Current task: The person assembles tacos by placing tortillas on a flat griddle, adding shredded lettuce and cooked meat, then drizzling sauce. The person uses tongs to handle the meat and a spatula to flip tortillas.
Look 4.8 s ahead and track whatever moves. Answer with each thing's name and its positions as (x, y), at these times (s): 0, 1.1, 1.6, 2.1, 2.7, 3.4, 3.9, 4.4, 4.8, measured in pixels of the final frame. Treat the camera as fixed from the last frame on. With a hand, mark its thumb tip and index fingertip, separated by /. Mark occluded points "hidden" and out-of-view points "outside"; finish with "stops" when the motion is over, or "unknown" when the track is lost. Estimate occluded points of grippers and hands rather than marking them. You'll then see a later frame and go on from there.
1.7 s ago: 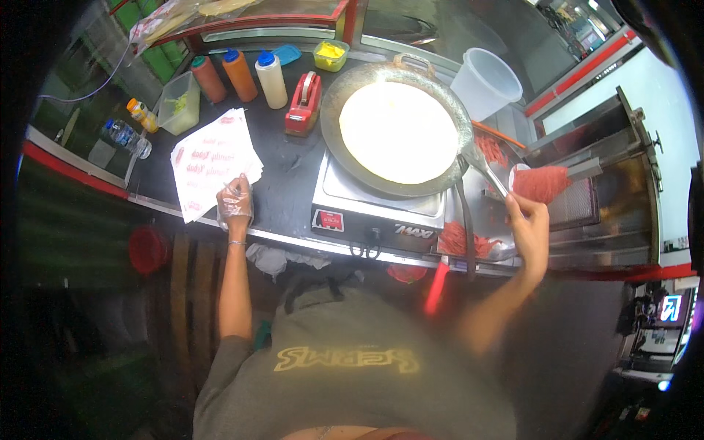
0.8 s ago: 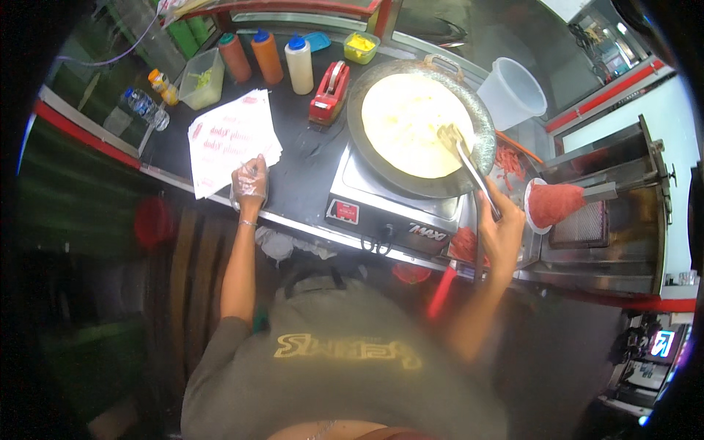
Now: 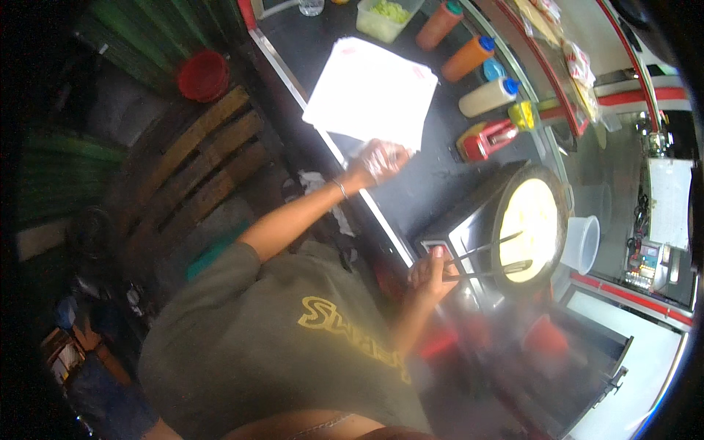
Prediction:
metal slotted tongs: (484, 262) hidden hidden (468, 250) (472, 224) (475, 194) (527, 304) (534, 295) (483, 240)
left hand: (409, 154)/(406, 154) (354, 62)/(346, 72) (351, 62)/(345, 73) (351, 56)/(339, 73) (347, 49)/(343, 60) (327, 36)/(322, 50) (309, 38)/(305, 44) (304, 33)/(300, 42) (308, 40)/(304, 55)

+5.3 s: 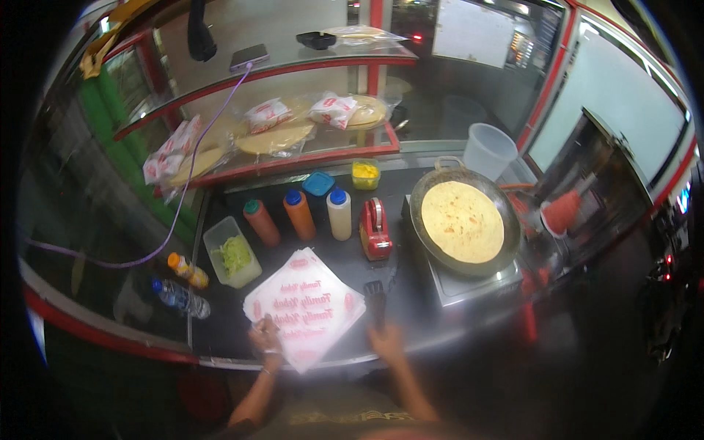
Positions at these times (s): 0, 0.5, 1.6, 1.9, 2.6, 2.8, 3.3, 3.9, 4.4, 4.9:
metal slotted tongs: (376, 306) (344, 322) (346, 317) (346, 317) (345, 318) (356, 318) (369, 318) (368, 318) (413, 297) (481, 251)
left hand: (264, 316)/(273, 329) (307, 327)/(303, 335) (305, 323)/(303, 331) (306, 323)/(304, 333) (307, 324)/(305, 330) (310, 327)/(308, 331) (313, 326)/(314, 331) (313, 326)/(312, 331) (298, 325)/(294, 332) (280, 318)/(280, 330)
right hand: (366, 327)/(371, 333) (363, 331)/(366, 330) (365, 329)/(369, 331) (364, 332)/(365, 324) (366, 330)/(369, 328) (369, 331)/(371, 324) (376, 326)/(382, 331) (376, 329)/(380, 329) (417, 324)/(427, 308) (506, 281)/(500, 258)

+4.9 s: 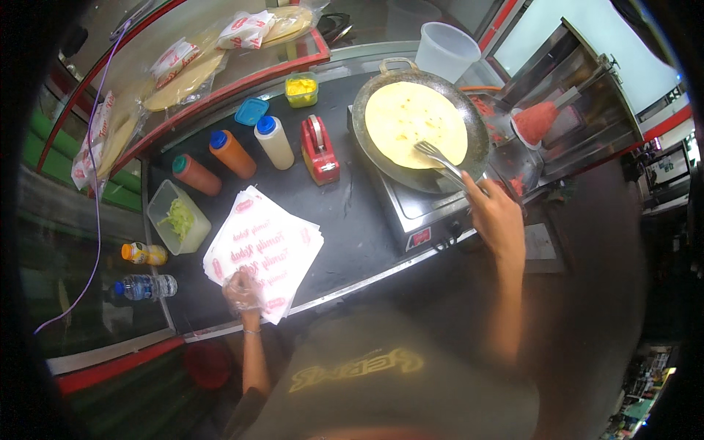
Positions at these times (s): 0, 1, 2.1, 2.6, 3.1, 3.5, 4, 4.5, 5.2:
metal slotted tongs: (444, 165) (362, 143) (307, 278) (364, 257) (346, 260) (352, 242) (357, 230) (341, 236) (303, 231)
round tortilla: (416, 125) (328, 102) (257, 248) stops
handful of shredded lettuce: hidden hidden hidden hidden (185, 216) (179, 215) (162, 214) (243, 228) (250, 238)
left hand: (243, 269)/(246, 281) (241, 263)/(244, 269) (192, 205)/(190, 198) (178, 212)/(173, 200) (181, 219)/(175, 208) (176, 218)/(172, 207) (156, 217)/(157, 202) (244, 232)/(242, 207) (252, 253)/(248, 227)
right hand: (476, 200)/(468, 174) (441, 171)/(411, 144) (329, 289)/(325, 273) (385, 272)/(386, 265) (365, 269)/(366, 262) (374, 255)/(374, 247) (381, 250)/(380, 238) (360, 253)/(361, 237) (324, 246)/(323, 226)

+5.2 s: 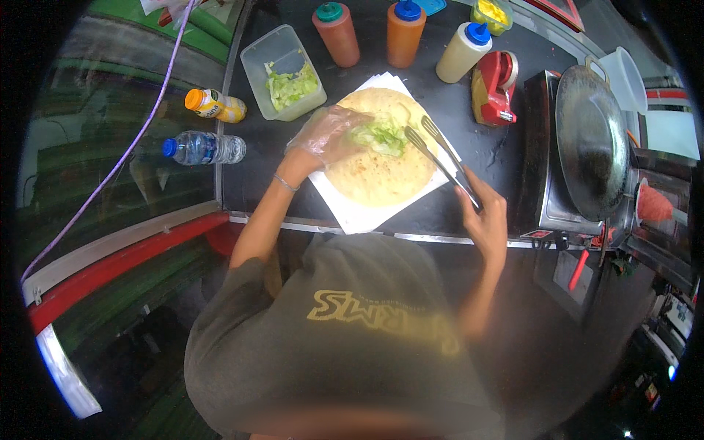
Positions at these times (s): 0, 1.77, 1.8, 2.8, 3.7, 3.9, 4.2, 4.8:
metal slotted tongs: (444, 161) (618, 243) (617, 241) (617, 227) (608, 236) (593, 235) (617, 230) (602, 220)
long dark knife: (604, 247) (604, 247) (604, 247) (614, 219) (555, 219) (567, 219) (553, 201) (573, 199)
bunch of red meat strips: (601, 238) (601, 238) (601, 238) (612, 219) (590, 181) stops
left hand: (363, 150)/(371, 119) (598, 249)/(586, 250) (598, 247)/(589, 251) (578, 291)/(585, 278) (550, 279)/(552, 257) (558, 275)/(554, 269) (548, 270)/(539, 259) (560, 259)/(553, 261)
right hand: (460, 189)/(467, 168) (621, 260)/(622, 254) (620, 258)/(620, 253) (627, 248)/(620, 242) (621, 247)/(619, 247) (607, 247)/(602, 246) (625, 250)/(621, 243) (609, 238)/(607, 232)

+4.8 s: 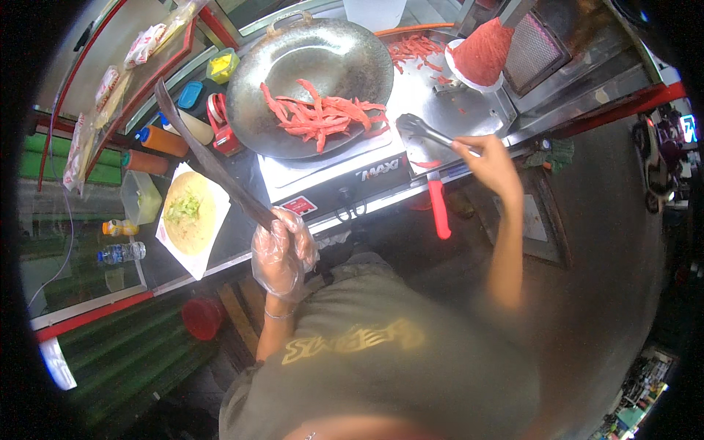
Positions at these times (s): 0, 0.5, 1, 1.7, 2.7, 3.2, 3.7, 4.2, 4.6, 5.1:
metal slotted tongs: (431, 133) (470, 146) (515, 124) (455, 91) (484, 92) (360, 102) (333, 115) (389, 149) (396, 153) (322, 106)
long dark knife: (215, 167) (252, 160) (402, 186) (414, 171) (429, 165) hidden hidden hidden hidden hidden
bunch of red meat strips: (321, 114) (321, 114) (321, 114) (321, 114) (321, 114) (295, 93) (282, 93) (296, 88) (296, 88) (280, 90)
left hand: (281, 220)/(293, 226) (313, 227)/(317, 226) (389, 259)/(394, 271) (418, 204)/(426, 219) (421, 223)/(428, 235) (437, 192)/(444, 203) (285, 256)/(301, 248) (148, 227)/(158, 228) stops
right hand: (457, 144)/(460, 140) (496, 141)/(496, 137) (537, 138)/(530, 125) (478, 124)/(480, 99) (499, 122)/(502, 101) (383, 125)/(380, 102) (347, 124)/(354, 100) (393, 179)/(423, 167) (396, 188)/(415, 180) (322, 130)/(336, 108)

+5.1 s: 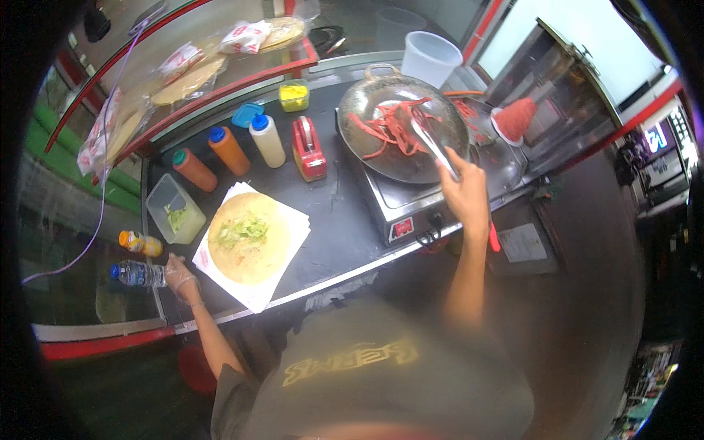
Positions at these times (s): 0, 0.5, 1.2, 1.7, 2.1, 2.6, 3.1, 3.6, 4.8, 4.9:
metal slotted tongs: (435, 146) (428, 129) (442, 135) (452, 121) (440, 143) (457, 146) (442, 124) (313, 206) (317, 213) (317, 214)
bunch of red meat strips: (396, 128) (401, 126) (415, 120) (411, 126) stops
left hand: (172, 253)/(182, 260) (174, 254)/(181, 260) (173, 254)/(181, 261) (170, 258)/(176, 265) (166, 262)/(172, 271) (171, 255)/(176, 264) (175, 247)/(181, 255) (181, 244)/(186, 251) stops
right hand: (437, 164)/(442, 149) (437, 145)/(439, 139) (456, 146)/(460, 131) (459, 140)/(461, 126) (459, 159)/(458, 142) (477, 167)/(478, 148) (420, 173)/(420, 163) (315, 223)/(326, 232) stops

